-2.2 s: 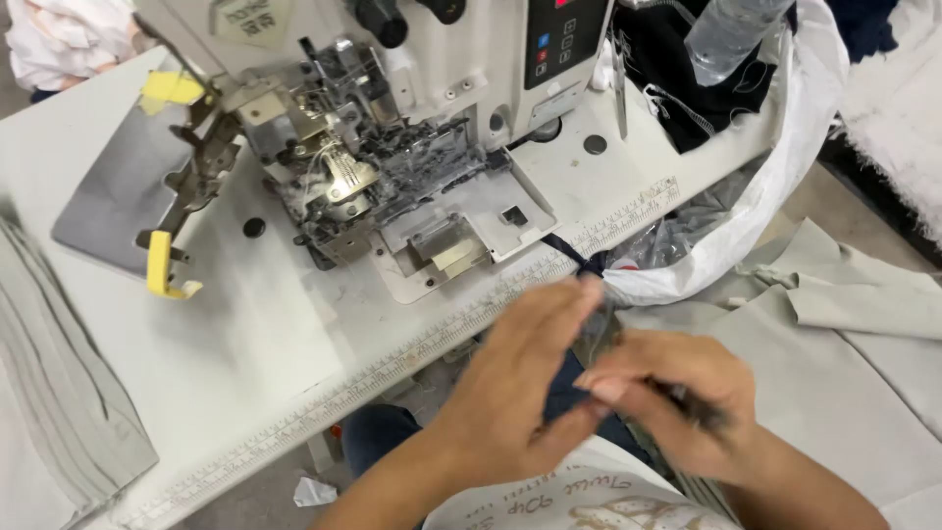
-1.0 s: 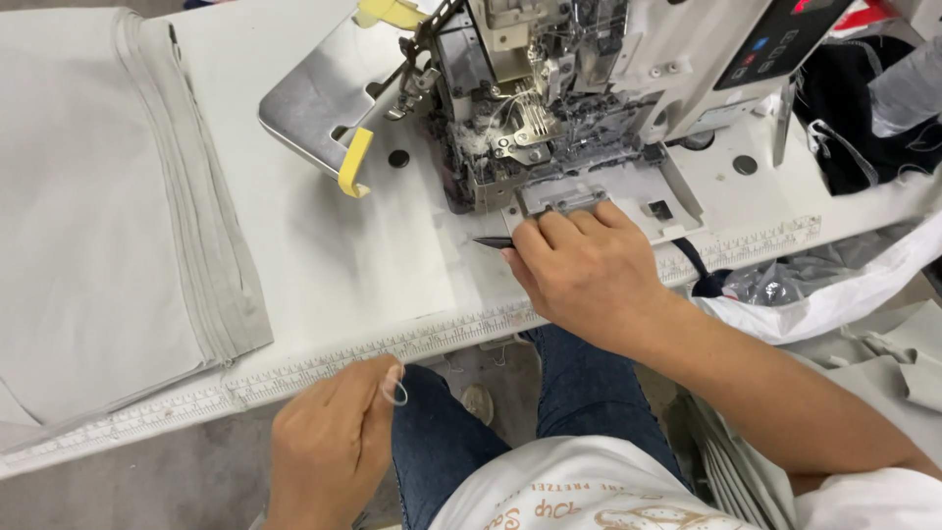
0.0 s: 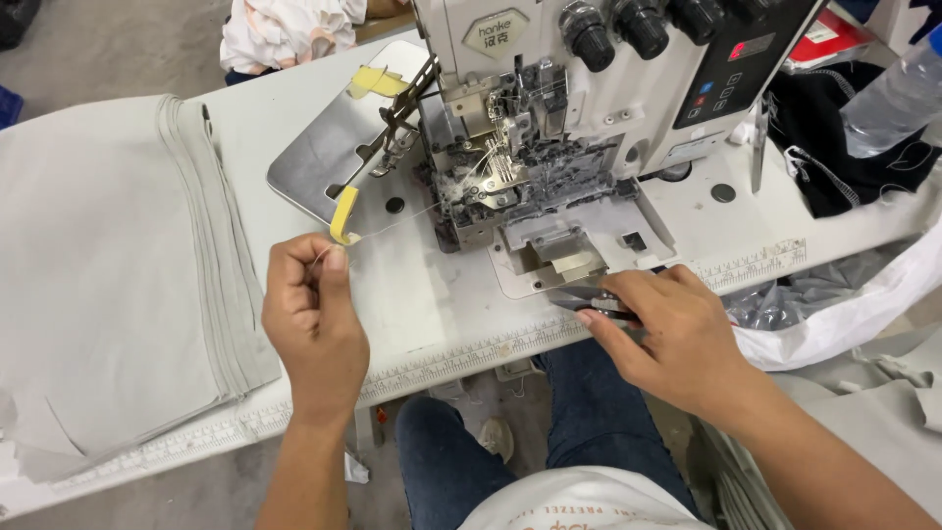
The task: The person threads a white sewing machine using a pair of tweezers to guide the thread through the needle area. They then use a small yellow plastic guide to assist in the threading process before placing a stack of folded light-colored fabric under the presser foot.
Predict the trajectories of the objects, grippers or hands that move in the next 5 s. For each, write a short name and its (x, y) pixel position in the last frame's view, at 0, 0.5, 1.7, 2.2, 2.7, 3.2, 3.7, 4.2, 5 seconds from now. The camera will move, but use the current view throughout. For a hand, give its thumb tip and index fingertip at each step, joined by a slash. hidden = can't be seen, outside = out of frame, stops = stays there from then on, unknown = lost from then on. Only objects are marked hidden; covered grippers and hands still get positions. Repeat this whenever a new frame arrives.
black thread snips: (596, 302) (461, 230) hidden (863, 215) (689, 243) (755, 307) (624, 254) (600, 243) (612, 249)
white sewing thread: (395, 224) (409, 246) hidden hidden (483, 204) (467, 226) (511, 251) (476, 253) (496, 270)
left hand: (333, 252)/(340, 262) (305, 300)/(313, 306) unknown
right hand: (584, 313)/(601, 295) (461, 234)/(500, 231) unknown

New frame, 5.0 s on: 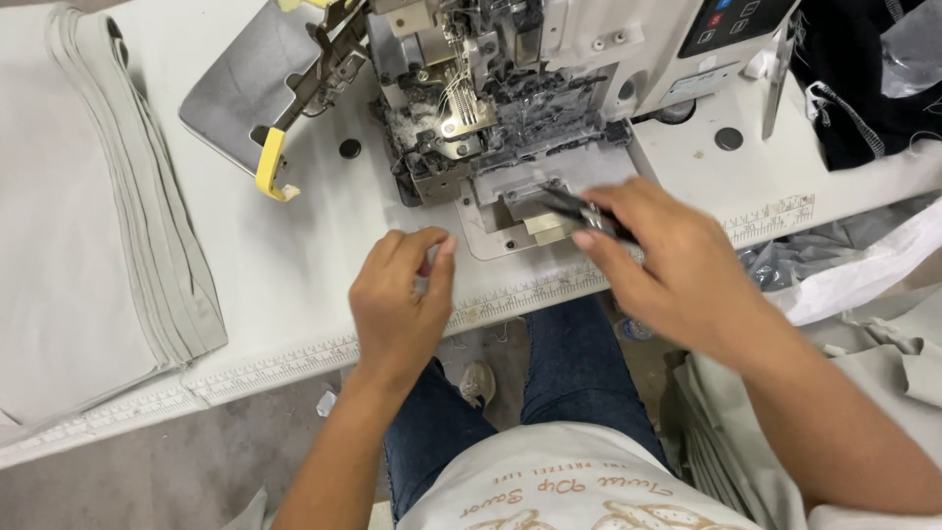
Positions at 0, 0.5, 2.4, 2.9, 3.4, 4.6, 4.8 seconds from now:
black thread snips: (589, 215) (533, 196) hidden hidden (831, 95) (758, 132) (743, 139)
curved metal tweezers: (776, 85) (776, 85) (776, 85) (776, 85) (776, 85) (612, 166) (583, 181)
white sewing thread: (453, 236) (410, 168) hidden hidden hidden hidden (411, 176)
left hand: (450, 243)/(450, 240) (311, 289)/(317, 288) (280, 319)/(300, 297) (278, 301)/(291, 292) (299, 302)/(280, 296) (229, 307)/(239, 293) (231, 314)/(235, 307)
right hand: (584, 229)/(574, 201) (566, 184)/(502, 160) unknown

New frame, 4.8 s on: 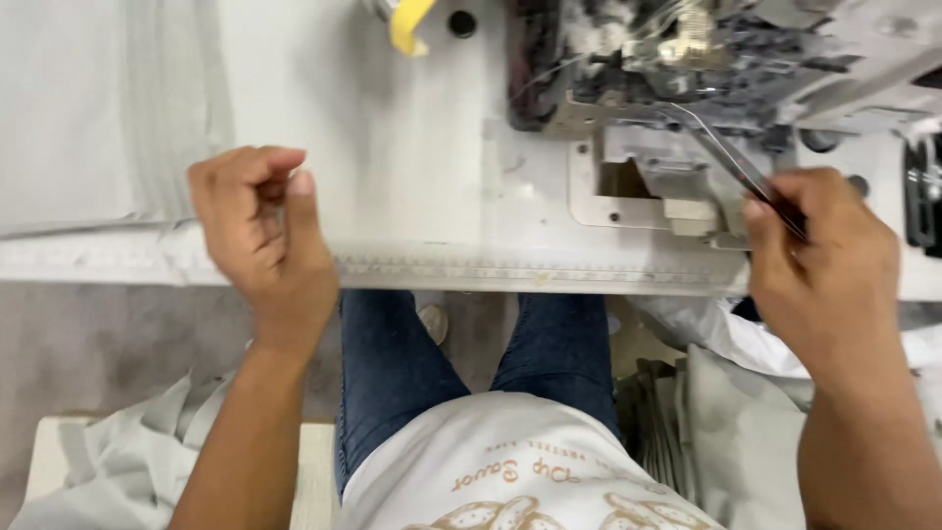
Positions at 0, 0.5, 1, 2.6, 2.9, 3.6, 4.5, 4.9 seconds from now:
black thread snips: (923, 191) (923, 191) (923, 191) hidden hidden (786, 316) (774, 247) (764, 237)
curved metal tweezers: (736, 165) (724, 159) (766, 168) hidden hidden (922, 161) stops
white sewing thread: (537, 79) (537, 79) (537, 79) hidden hidden (695, 138) (684, 131) (687, 129)
left hand: (295, 169)/(297, 160) (297, 181)/(298, 169) (443, 197)/(450, 190) (793, 162)/(780, 170) (831, 187)/(823, 195) (831, 149)/(813, 151) (823, 144)/(814, 158) (824, 146)/(811, 159)
right hand: (760, 203)/(772, 194) (743, 169)/(743, 159) (805, 189)/(805, 194) unknown

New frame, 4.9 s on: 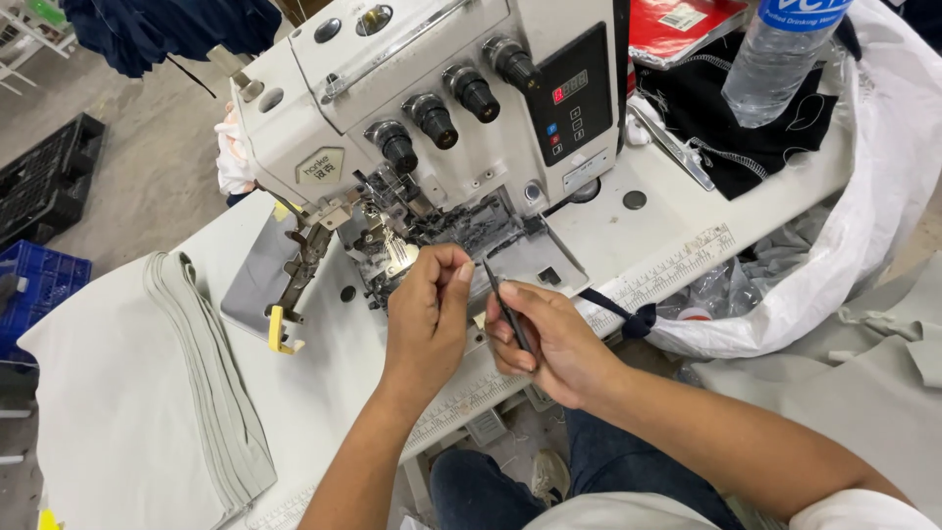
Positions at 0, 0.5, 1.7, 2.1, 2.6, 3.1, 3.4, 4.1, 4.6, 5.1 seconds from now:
black thread snips: (508, 312) (515, 322) (575, 292) (556, 328) (593, 319) (626, 207) (647, 137) stops
curved metal tweezers: (673, 146) (673, 146) (673, 146) (673, 146) (673, 146) (673, 146) (673, 146) (690, 150) (605, 219) (508, 298)
white sewing thread: (477, 262) (480, 269) (518, 296) (511, 299) (477, 289) (471, 323) (451, 326) (475, 301) (465, 277) (461, 278)
left hand: (462, 267)/(471, 271) (468, 268)/(476, 275) (505, 301)/(508, 309) (496, 288)/(502, 297) (461, 298)/(475, 300) (462, 332)/(473, 328) (437, 326)/(446, 329) (461, 304)/(470, 307) (452, 284)/(462, 288) (447, 282)/(454, 284)
right hand: (503, 283)/(487, 310) (498, 282)/(489, 312) (571, 269)/(538, 289) (539, 291)/(523, 324) (583, 263)/(578, 297) (632, 157)/(626, 139) (694, 140)/(678, 144) (723, 178)/(700, 158) (569, 321)/(542, 292) (510, 309)/(494, 284)

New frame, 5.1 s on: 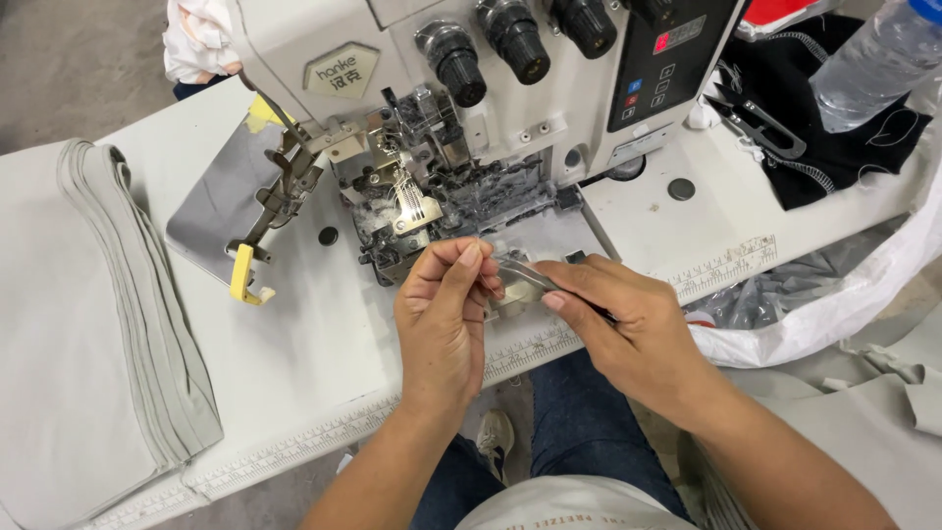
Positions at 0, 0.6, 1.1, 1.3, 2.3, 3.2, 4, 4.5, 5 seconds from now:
curved metal tweezers: (548, 284) (534, 279) (567, 252) (571, 204) (582, 201) (551, 248) (591, 193) (490, 214) (476, 199)
white sewing thread: (487, 247) (479, 246) (513, 201) (528, 182) (548, 178) (503, 240) (549, 174) (446, 201) (434, 189)
left hand: (473, 251)/(481, 255) (471, 253)/(480, 251) (390, 351)/(361, 313) (337, 357)/(310, 331) (382, 355)/(354, 332) (459, 258)/(458, 254) (445, 302)/(451, 277) (361, 356)/(349, 335) (363, 364)/(355, 343)
right hand: (548, 299)/(532, 265) (540, 287)/(518, 275) (581, 266)/(556, 260) (585, 234)/(562, 226) (604, 230)/(586, 226) (587, 259)/(579, 272) (621, 214)/(595, 217) (512, 226)/(532, 264) (498, 212)/(497, 244)

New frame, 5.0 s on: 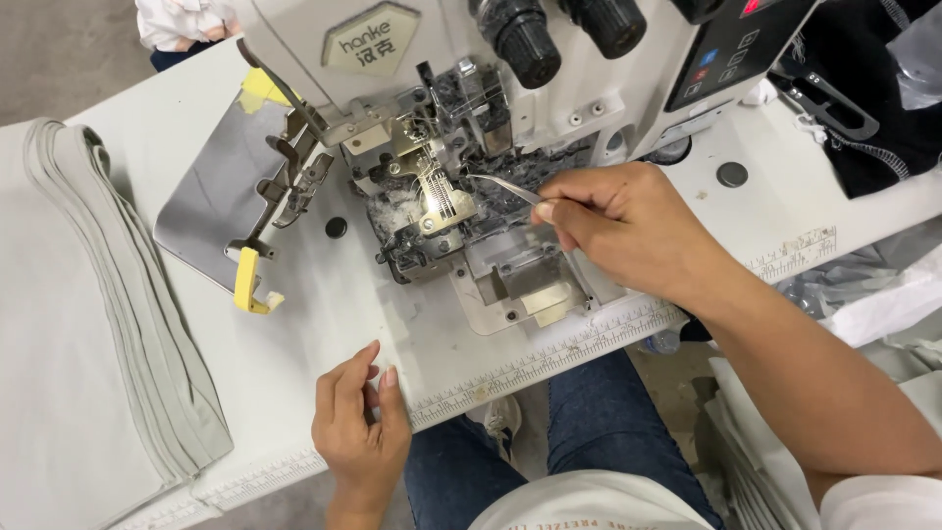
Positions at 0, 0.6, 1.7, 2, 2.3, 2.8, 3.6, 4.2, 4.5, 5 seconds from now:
white sewing thread: (465, 178) (463, 177) (464, 170) (461, 164) (458, 166) (461, 166) (462, 167) (464, 161) (464, 168) (466, 159)
right hand: (540, 205)/(539, 241) (537, 205)/(526, 233) (536, 207)/(542, 243) (530, 200)/(544, 241) (534, 200)/(528, 235) (537, 199)/(553, 244) (539, 197)/(536, 238) (540, 194)/(551, 241) (541, 200)/(560, 246) (543, 194)/(567, 243)

